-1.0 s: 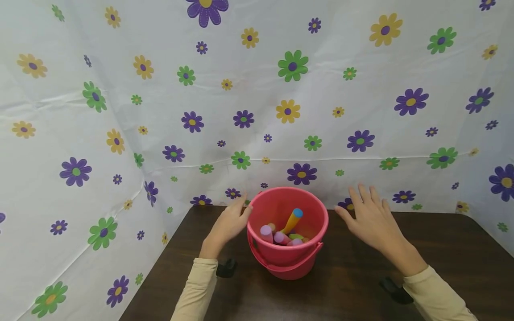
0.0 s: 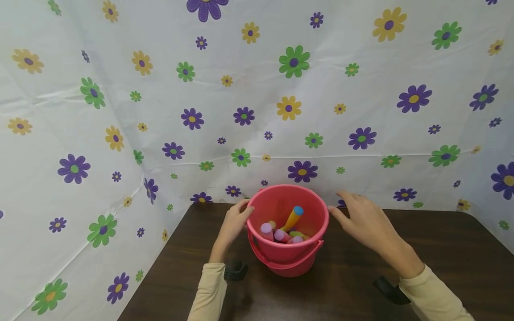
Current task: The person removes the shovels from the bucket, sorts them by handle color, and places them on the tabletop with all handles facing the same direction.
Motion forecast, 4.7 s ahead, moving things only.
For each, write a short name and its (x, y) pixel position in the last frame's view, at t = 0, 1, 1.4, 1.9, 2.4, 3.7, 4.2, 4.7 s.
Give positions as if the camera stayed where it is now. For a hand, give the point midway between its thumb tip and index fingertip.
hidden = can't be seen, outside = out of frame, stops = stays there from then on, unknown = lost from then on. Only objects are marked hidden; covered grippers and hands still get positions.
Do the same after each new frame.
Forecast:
right hand: (334, 205) (326, 198) (317, 197) (306, 202) (301, 206) (289, 221) stops

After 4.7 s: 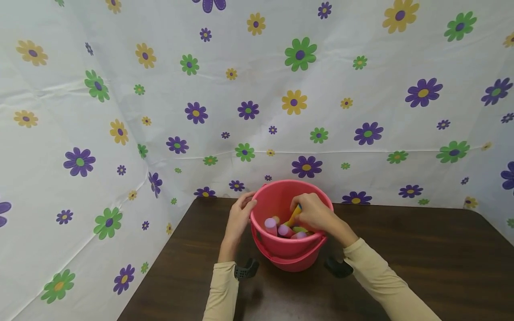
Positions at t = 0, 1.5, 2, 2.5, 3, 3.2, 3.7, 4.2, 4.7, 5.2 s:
green toy shovel with yellow handle and blue tip: (292, 219) (296, 219) (302, 215) (308, 202) (314, 192) (320, 187) (339, 182) (347, 186) (352, 193) (357, 197)
right hand: (293, 220) (299, 217) (307, 211) (318, 199) (326, 190) (332, 186) (353, 181) (361, 185) (367, 192) (370, 197)

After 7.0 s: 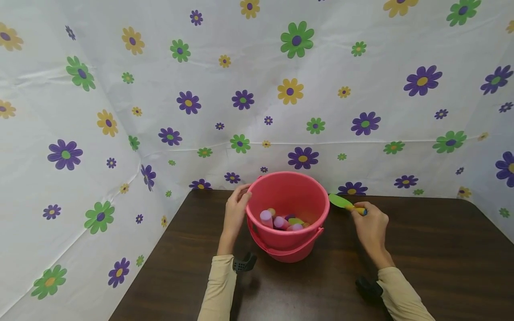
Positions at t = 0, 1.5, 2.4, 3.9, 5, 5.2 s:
green toy shovel with yellow handle and blue tip: (350, 207) (341, 217) stops
right hand: (357, 208) (348, 221) (343, 226) (347, 207) (333, 192) (325, 192)

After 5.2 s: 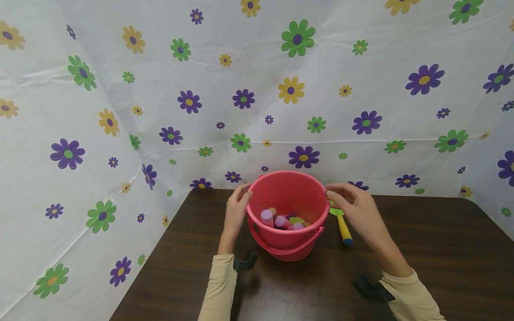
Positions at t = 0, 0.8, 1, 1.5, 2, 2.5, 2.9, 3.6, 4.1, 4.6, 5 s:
right hand: (326, 191) (285, 202) (281, 201) (275, 206) (270, 210) (267, 218) (266, 218) (272, 211) stops

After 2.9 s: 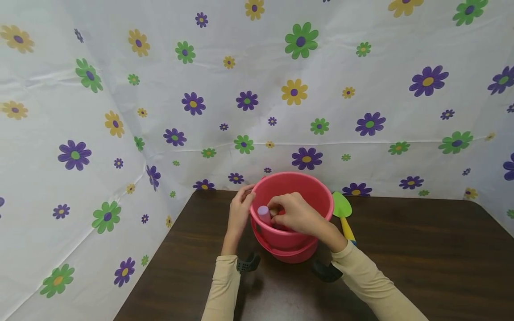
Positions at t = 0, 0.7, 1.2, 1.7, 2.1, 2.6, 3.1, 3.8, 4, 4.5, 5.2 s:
small trowel with wooden handle: (274, 211) (280, 208) (281, 208) (281, 208) (281, 207) (283, 203) (283, 203) (289, 192) (294, 189) (307, 184) (322, 180)
right hand: (269, 219) (276, 212) (277, 213) (276, 216) (277, 213) (280, 208) (283, 203) (294, 191) (300, 188) (315, 183) (330, 179)

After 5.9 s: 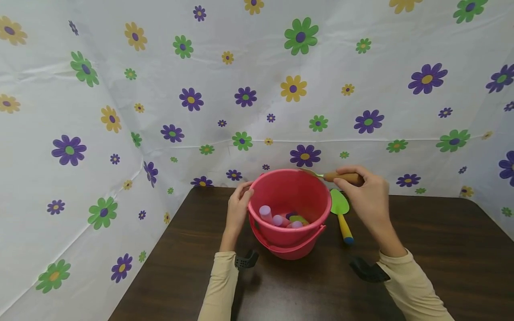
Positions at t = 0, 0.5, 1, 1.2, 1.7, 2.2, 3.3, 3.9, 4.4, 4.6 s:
small trowel with wooden handle: (329, 177) (342, 177) (357, 181) (362, 183) (369, 187) (374, 190) (376, 194) (376, 198) (374, 201) (375, 202)
right hand: (339, 175) (353, 175) (368, 180) (372, 183) (380, 186) (384, 190) (386, 196) (381, 200) (380, 204) (380, 204)

